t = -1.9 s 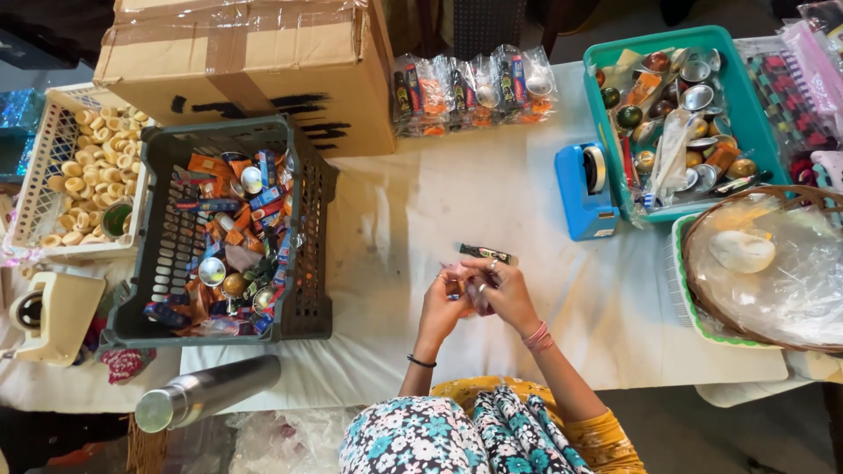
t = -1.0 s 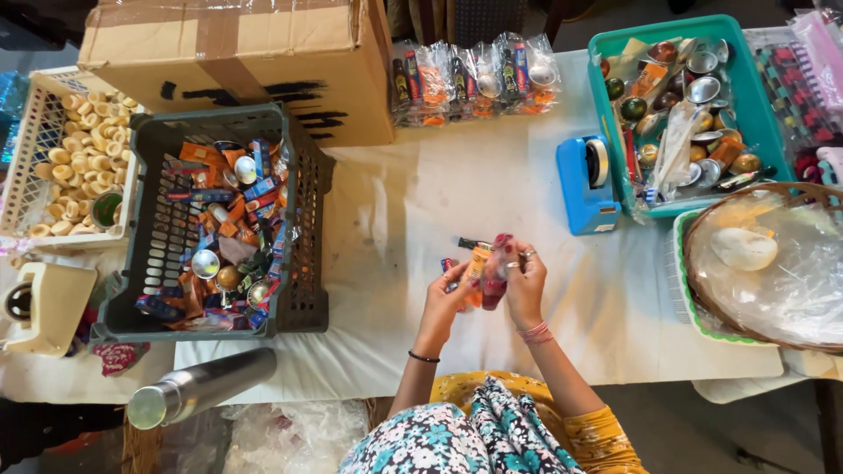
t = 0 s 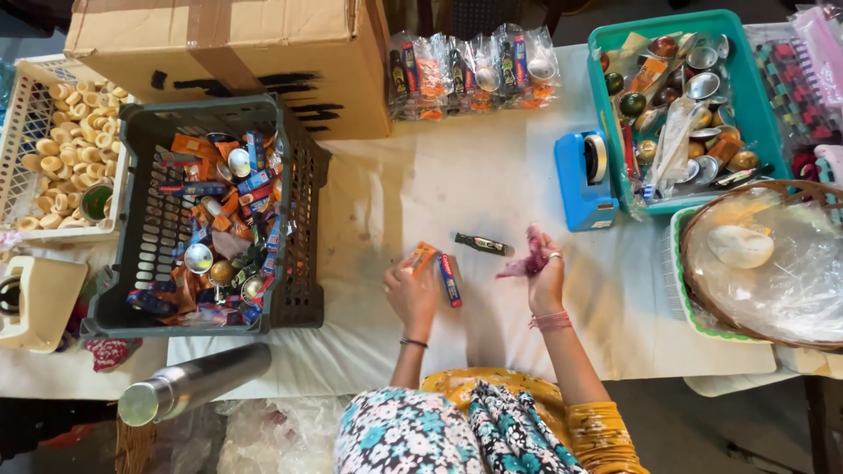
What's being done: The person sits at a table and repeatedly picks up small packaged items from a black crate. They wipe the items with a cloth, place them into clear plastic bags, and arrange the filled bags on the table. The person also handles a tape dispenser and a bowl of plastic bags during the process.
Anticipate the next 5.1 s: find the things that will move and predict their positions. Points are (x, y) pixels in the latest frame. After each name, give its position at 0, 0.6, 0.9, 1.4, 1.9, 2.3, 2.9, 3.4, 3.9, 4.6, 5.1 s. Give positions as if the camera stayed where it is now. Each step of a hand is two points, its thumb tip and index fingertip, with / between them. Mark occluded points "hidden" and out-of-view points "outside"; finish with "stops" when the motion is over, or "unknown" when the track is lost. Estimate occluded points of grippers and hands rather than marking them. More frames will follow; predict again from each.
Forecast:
maroon patterned cloth: (528, 258) (478, 242) (492, 241) (511, 245) (487, 254) (469, 262) (472, 266) (464, 285) (475, 271) (490, 251) (462, 281)
small blue and red toothpaste box: (449, 280) (476, 271) (491, 273) (508, 271) (473, 240) (467, 238) (475, 244) (441, 280) (456, 265) (451, 276) (443, 263)
left hand: (428, 268)/(403, 259) (485, 291)/(468, 277) (485, 294)/(477, 283) (494, 298)/(488, 276) (463, 266)/(465, 261) (465, 268)/(456, 255) (467, 276)/(475, 282) (419, 260)/(461, 261) (424, 264)/(448, 250) (427, 278)/(456, 257) (449, 272)/(450, 253)
right hand: (543, 249)/(544, 234) (479, 251)/(478, 223) (492, 247)/(483, 234) (526, 234)/(506, 233) (492, 264)/(478, 248) (473, 263)/(464, 259) (490, 257)/(471, 257) (477, 286)/(462, 255) (447, 302)/(425, 278) (493, 263)/(487, 241) (465, 288)/(453, 266)

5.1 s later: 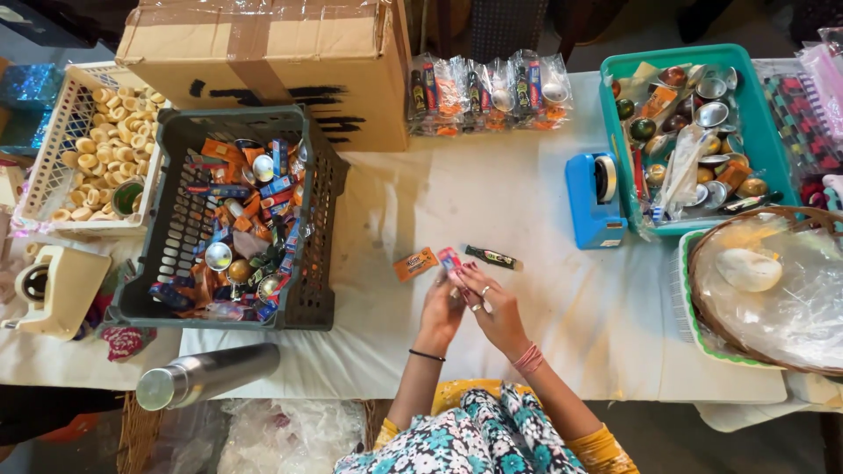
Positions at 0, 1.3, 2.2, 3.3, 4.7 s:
maroon patterned cloth: (472, 286) (506, 263) (479, 310) (513, 262) (498, 255)
small blue and red toothpaste box: (453, 267) (426, 282) stops
dark green miniature bottle: (493, 257) (503, 309) (480, 284) (487, 277) (475, 273)
left hand: (459, 278)/(460, 261) (504, 320)/(511, 330) (473, 288)/(481, 314) (479, 300)/(484, 316) (453, 287)/(470, 308)
right hand: (474, 293)/(463, 271) (510, 261)/(504, 253) (486, 296)/(472, 285) (517, 267)/(516, 251) (514, 277)/(500, 256)

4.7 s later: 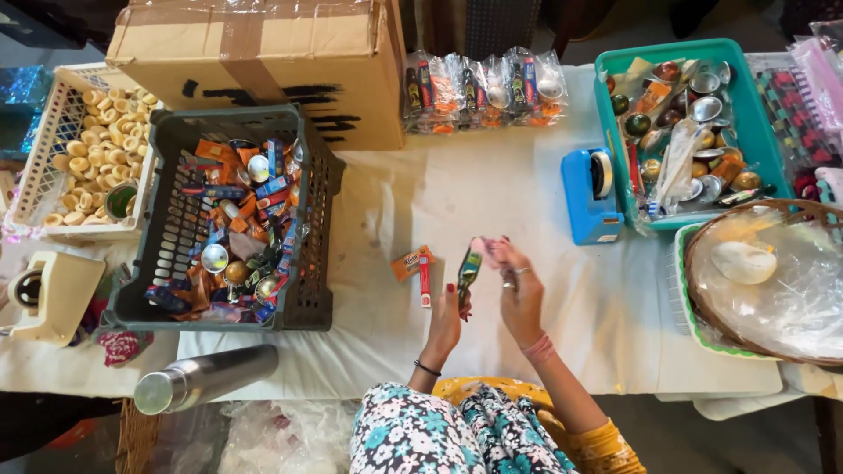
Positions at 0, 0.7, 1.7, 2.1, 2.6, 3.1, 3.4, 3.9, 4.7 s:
maroon patterned cloth: (491, 252) (492, 289) (462, 309) (498, 295) (492, 308) (507, 317) (498, 321) (526, 336) (520, 336)
dark green miniature bottle: (469, 270) (485, 282) (445, 301) (486, 309) (475, 334) (438, 307) (459, 272) (467, 270) (467, 270)
left hand: (448, 285)/(466, 305) (472, 304)/(478, 324) (437, 293)/(457, 296) (472, 314)/(491, 313) (479, 350)/(475, 321) (438, 323)/(437, 304) (450, 287)/(431, 268) (430, 307)/(412, 289) (436, 283)/(410, 264)
right hand: (509, 273)/(494, 253) (507, 268)/(487, 258) (468, 312)/(456, 290) (507, 281)/(494, 296) (506, 289)/(496, 311) (523, 301)/(509, 320) (512, 306)/(498, 318) (530, 315)/(518, 322) (529, 317)/(518, 325)

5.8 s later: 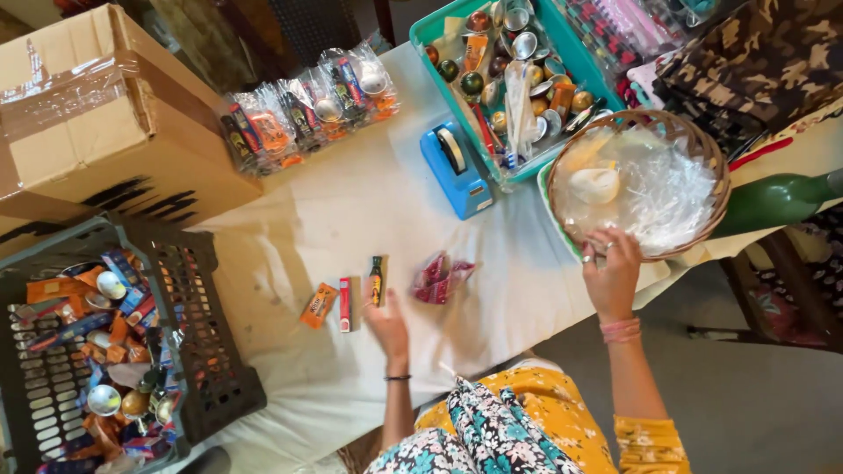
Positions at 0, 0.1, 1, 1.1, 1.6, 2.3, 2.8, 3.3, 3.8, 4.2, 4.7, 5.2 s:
dark green miniature bottle: (375, 282) (372, 281) (372, 281) (372, 281) (372, 281) (372, 281) (372, 281) (372, 281) (372, 281) (372, 281) (375, 284) (333, 287)
small clear plastic bag: hidden hidden (575, 205) (572, 203) (522, 210) (363, 319) (316, 306) (348, 308) (342, 313) (349, 327) (321, 317) (339, 329)
left hand: (391, 290)/(371, 279) (447, 278)/(443, 267) (556, 215)/(557, 212) (557, 220)/(556, 214) (497, 224)/(479, 223) (328, 328)/(324, 323) (303, 338)/(309, 318) (328, 312)/(342, 307) (318, 321)/(333, 319) (317, 328)/(332, 317) (304, 330)/(316, 317) (333, 324)/(340, 313)
right hand: (587, 248)/(590, 237) (591, 230)/(598, 211) (594, 199)/(600, 166) (593, 199)/(600, 166) (593, 194)/(607, 163) (380, 267)/(354, 266) (347, 303)/(344, 289) (363, 294)/(361, 281) (354, 300)/(357, 294) (375, 293)/(374, 301) (368, 289)/(381, 264) (326, 294)/(335, 259)

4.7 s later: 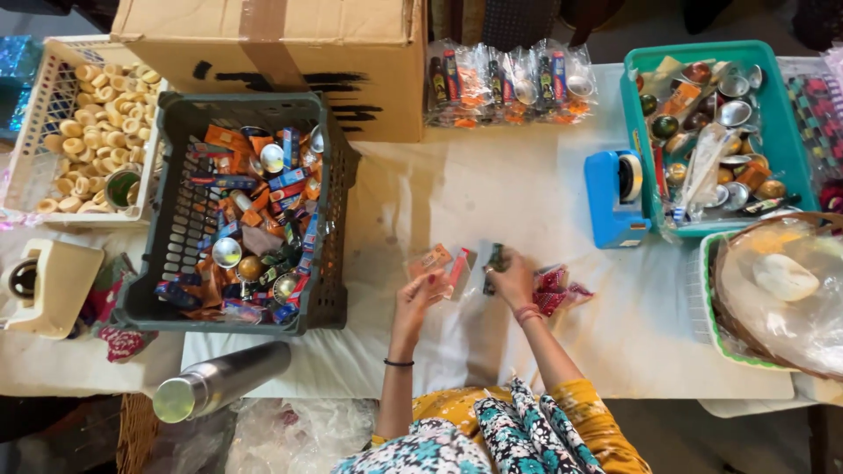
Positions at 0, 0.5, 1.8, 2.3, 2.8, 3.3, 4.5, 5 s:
small orange packet: (428, 262) (428, 262) (428, 262) (428, 262) (428, 262) (428, 262) (428, 262) (459, 258)
small blue and red toothpaste box: (456, 271) (456, 271) (467, 264) (524, 246) (506, 266) (501, 272) (448, 325) (438, 306)
dark green miniature bottle: (494, 267) (516, 250) (418, 295) (441, 300) (451, 306) (463, 312) (434, 321) (424, 307)
small clear plastic bag: (448, 274) (460, 292) (434, 290) (454, 303) (464, 310) (473, 316) (457, 318) (447, 303)
left hand: (430, 279)/(441, 272) (459, 285)/(466, 279) (429, 285)/(431, 273) (458, 297)/(461, 282) (468, 308)/(474, 291) (475, 322)/(486, 305) (450, 302)/(455, 292) (442, 289)/(443, 276)
right hand: (486, 269)/(505, 251) (501, 254)/(532, 225) (471, 266)/(477, 254) (526, 258)/(549, 221) (505, 282)/(525, 238) (503, 283)/(512, 240) (464, 277)/(459, 284) (465, 264)/(477, 254)

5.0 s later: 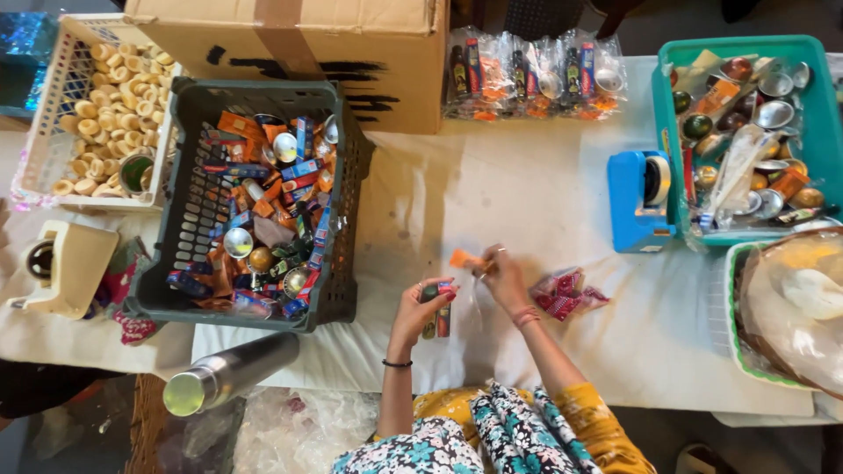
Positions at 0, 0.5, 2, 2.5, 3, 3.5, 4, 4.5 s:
small orange packet: (468, 261) (509, 293) (496, 278) (574, 151) (610, 94) (607, 108) stops
small blue and red toothpaste box: (444, 312) (475, 322) (487, 272) (562, 150) (595, 50) (593, 75) stops
dark green miniature bottle: (429, 312) (463, 312) (479, 277) (557, 156) (580, 51) (578, 78) stops
small clear plastic bag: (453, 309) (490, 316) (495, 275) (572, 153) (602, 74) (600, 81) stops
left hand: (449, 295)/(451, 281) (487, 318)/(489, 300) (482, 263)/(492, 258) (464, 279)/(452, 257) (465, 313)/(451, 290) (475, 279)/(466, 255) (381, 199)/(388, 190) (292, 230)/(290, 226)
right hand: (473, 268)/(487, 258) (539, 296)/(526, 283) (529, 289)/(514, 274) (585, 154)/(582, 144) (564, 63)/(570, 54) (512, 225)/(528, 202) (518, 290)/(523, 260) (515, 299)/(523, 275)

